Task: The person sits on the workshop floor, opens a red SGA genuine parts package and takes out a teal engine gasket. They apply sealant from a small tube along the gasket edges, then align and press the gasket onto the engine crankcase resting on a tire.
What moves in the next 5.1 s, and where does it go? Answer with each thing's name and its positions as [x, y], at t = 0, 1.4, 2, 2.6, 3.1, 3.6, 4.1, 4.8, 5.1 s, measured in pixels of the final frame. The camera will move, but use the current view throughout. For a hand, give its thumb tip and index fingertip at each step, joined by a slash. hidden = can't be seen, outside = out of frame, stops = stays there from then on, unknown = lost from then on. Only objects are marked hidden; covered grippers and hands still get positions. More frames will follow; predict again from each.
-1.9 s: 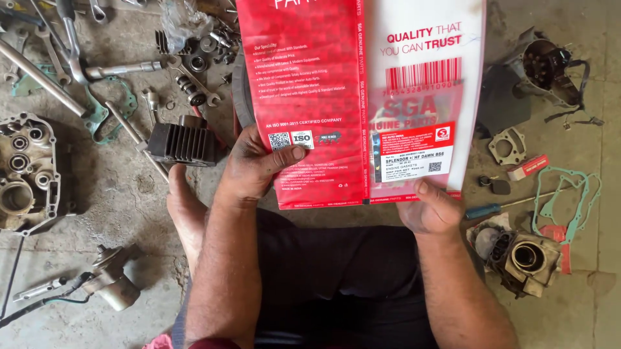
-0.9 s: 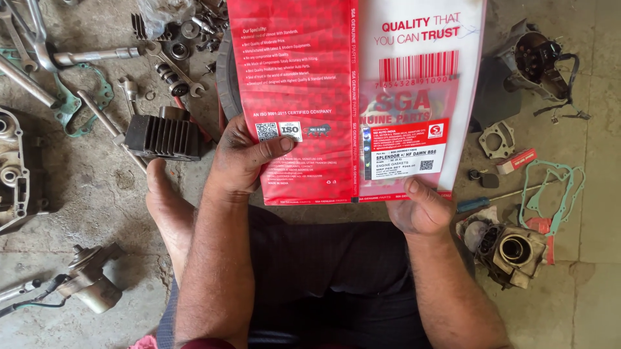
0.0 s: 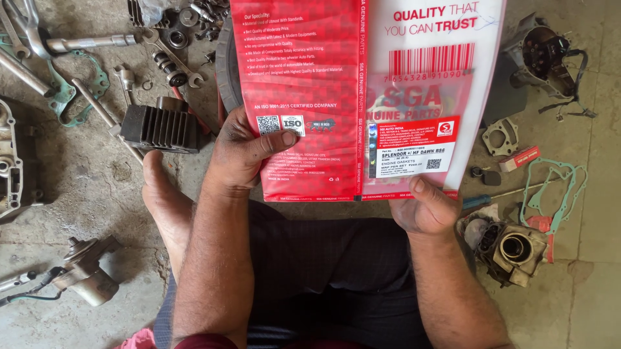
red and white SGA parts package: [363, 95] [354, 97] [350, 95] outside [555, 244] [512, 310] stops
teal crankcase gasket: hidden hidden hidden [324, 129] [318, 108] [317, 103] [308, 91] [331, 53] [337, 53]
left hand: [291, 139]/[291, 107] [288, 139]/[286, 107] [286, 140]/[284, 110] [293, 131]/[302, 100] [259, 95]/[263, 65] [252, 106]/[258, 74] [207, 74]/[203, 47] [232, 74]/[228, 58] [246, 58]/[247, 31]
right hand: [416, 182]/[421, 136] [415, 185]/[418, 138] [413, 186]/[417, 139] outside unknown

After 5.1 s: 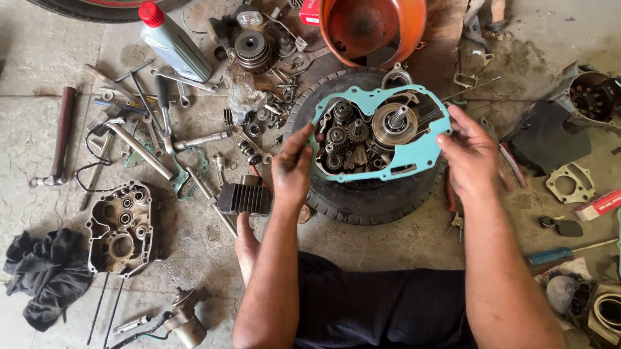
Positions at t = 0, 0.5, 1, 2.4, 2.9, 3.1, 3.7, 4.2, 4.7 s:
left hand: [308, 148]/[308, 129] [319, 144]/[315, 132] [320, 149]/[318, 137] [318, 147]/[314, 129] [316, 147]/[316, 132] [313, 151]/[315, 140] [320, 154]/[318, 158] [316, 151]/[318, 156] [314, 141]/[317, 145]
right hand: [438, 138]/[450, 108] [423, 135]/[430, 118] [429, 140]/[435, 122] [425, 144]/[436, 120] [427, 138]/[432, 125] [427, 139]/[431, 131] [423, 147]/[429, 141] [427, 146]/[429, 143] [421, 155]/[425, 140]

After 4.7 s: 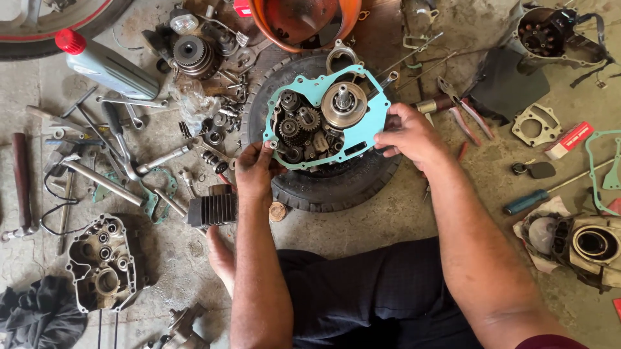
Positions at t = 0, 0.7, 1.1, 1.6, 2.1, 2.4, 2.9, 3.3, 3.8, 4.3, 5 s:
teal crankcase gasket: [327, 118] [329, 113] [301, 107] [321, 119] [250, 145] [273, 200] [344, 191] [351, 197] [337, 210] [342, 199] [340, 192]
small red and white sealant box: [570, 141] [570, 141] [570, 141] [570, 141] [570, 141] [570, 141] [566, 153] [595, 137] [345, 177] [335, 173] [336, 173]
left hand: [268, 143]/[273, 145] [269, 142]/[274, 145] [241, 142]/[246, 141] [279, 176]/[282, 169] [207, 192]/[218, 184] [223, 228]/[240, 215] [329, 187]/[328, 165] [332, 188]/[329, 161] [348, 197]/[353, 178] [341, 193]/[337, 174] [335, 185]/[325, 164]
right hand: [378, 134]/[380, 118] [381, 133]/[380, 120] [377, 139]/[371, 118] [377, 136]/[375, 116] [379, 137]/[383, 128] [436, 114]/[442, 115] [537, 160]/[549, 149] [601, 143]/[612, 146] [358, 169]/[366, 152] [362, 173]/[389, 172] [353, 171]/[359, 155]

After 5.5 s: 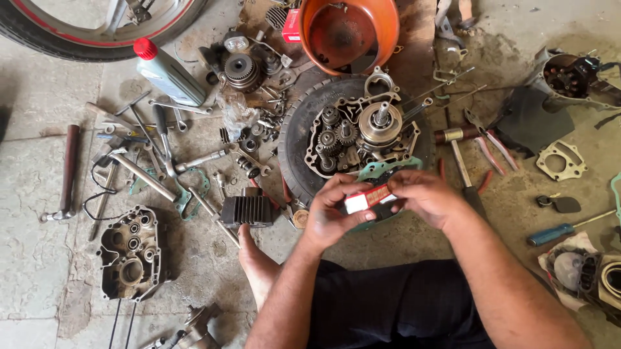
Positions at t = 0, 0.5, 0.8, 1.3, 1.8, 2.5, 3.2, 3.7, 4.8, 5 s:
teal crankcase gasket: [386, 184] [373, 180] [379, 173] [352, 192] [357, 199] [385, 185] [383, 196] [381, 199] [379, 211] [384, 206]
small red and white sealant box: [371, 197] [354, 198] [355, 207] [334, 192] [449, 171] [455, 169] stops
red and white sealant tube: hidden hidden hidden [405, 216] [475, 223] [365, 190] [376, 194] [369, 193] stops
small white tube cap: hidden hidden hidden hidden [465, 238] [351, 174] hidden hidden [387, 187] [408, 168]
left hand: [374, 218]/[369, 187] [376, 213]/[365, 189] [370, 225]/[365, 196] [338, 204]/[336, 189] [344, 207]/[348, 179] [371, 197]/[374, 178] [380, 203]/[370, 193] [370, 202]/[368, 197] stops
right hand: [392, 185]/[391, 189] [367, 194]/[356, 205] [372, 185]/[358, 200] [398, 201]/[391, 199] [450, 207]/[456, 198] [378, 190]/[372, 191] [389, 183]/[400, 190] [392, 187]/[389, 183] [386, 192]/[384, 183] [403, 177]/[395, 162]

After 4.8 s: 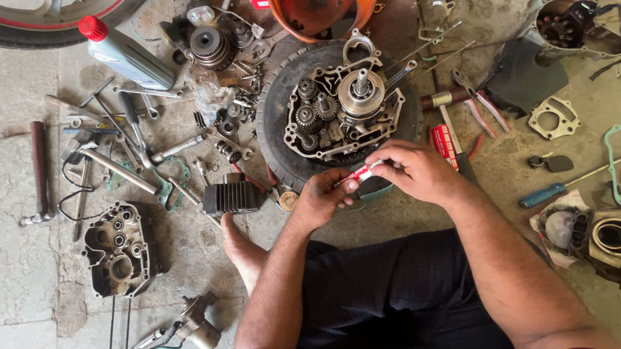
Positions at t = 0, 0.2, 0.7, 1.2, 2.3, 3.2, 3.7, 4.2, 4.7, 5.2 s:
teal crankcase gasket: [369, 189] [373, 184] [370, 187] [370, 181] [368, 170] [354, 174] [355, 173] [359, 169] stops
red and white sealant tube: [357, 174] [356, 174] [357, 172] [358, 173] [357, 171] [390, 162] [375, 165] [374, 159] [378, 157] [382, 154]
small white tube cap: [375, 165] [396, 142] [379, 160] [376, 166] hidden hidden hidden hidden hidden hidden
left hand: [356, 182]/[357, 180] [354, 181]/[357, 178] [357, 181]/[355, 176] [359, 182]/[356, 176] [359, 180]/[357, 172] [343, 174]/[340, 157] [341, 167]/[337, 164] [343, 170]/[339, 171] stops
right hand: [374, 170]/[371, 160] [391, 153]/[382, 137] [384, 165]/[378, 156] [379, 169]/[374, 158] [374, 159]/[383, 163] [398, 148]/[377, 149] [372, 175]/[376, 168] [373, 168]/[383, 161] [375, 163]/[387, 161] [381, 160]/[391, 157]

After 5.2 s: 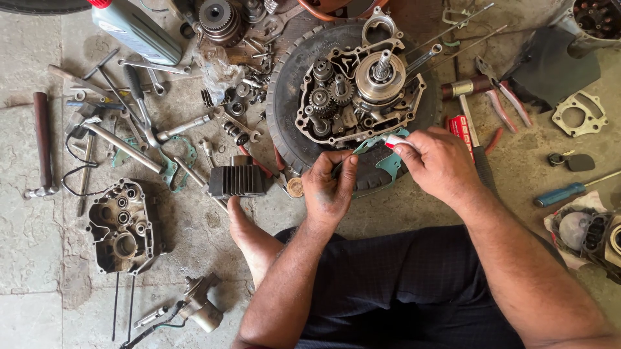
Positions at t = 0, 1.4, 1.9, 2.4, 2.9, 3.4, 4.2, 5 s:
teal crankcase gasket: [374, 157] [364, 161] [366, 159] [365, 158] [363, 156] [360, 155] [355, 161] [374, 175]
red and white sealant tube: [398, 142] [425, 138] [414, 136] [415, 135] [411, 138] [403, 146] [460, 140] [364, 171]
left hand: [354, 158]/[351, 158] [328, 152]/[326, 152] [333, 155]/[331, 156] [329, 159]/[326, 159] [327, 159]/[325, 159] [326, 158]/[323, 159] [324, 153]/[320, 144] [364, 166]/[371, 168]
right hand: [396, 148]/[406, 146] [419, 145]/[424, 155] [408, 143]/[415, 149] [409, 140]/[419, 146] [403, 145]/[414, 151] [395, 150]/[403, 155] [458, 151]/[448, 145] [428, 165]/[432, 160]

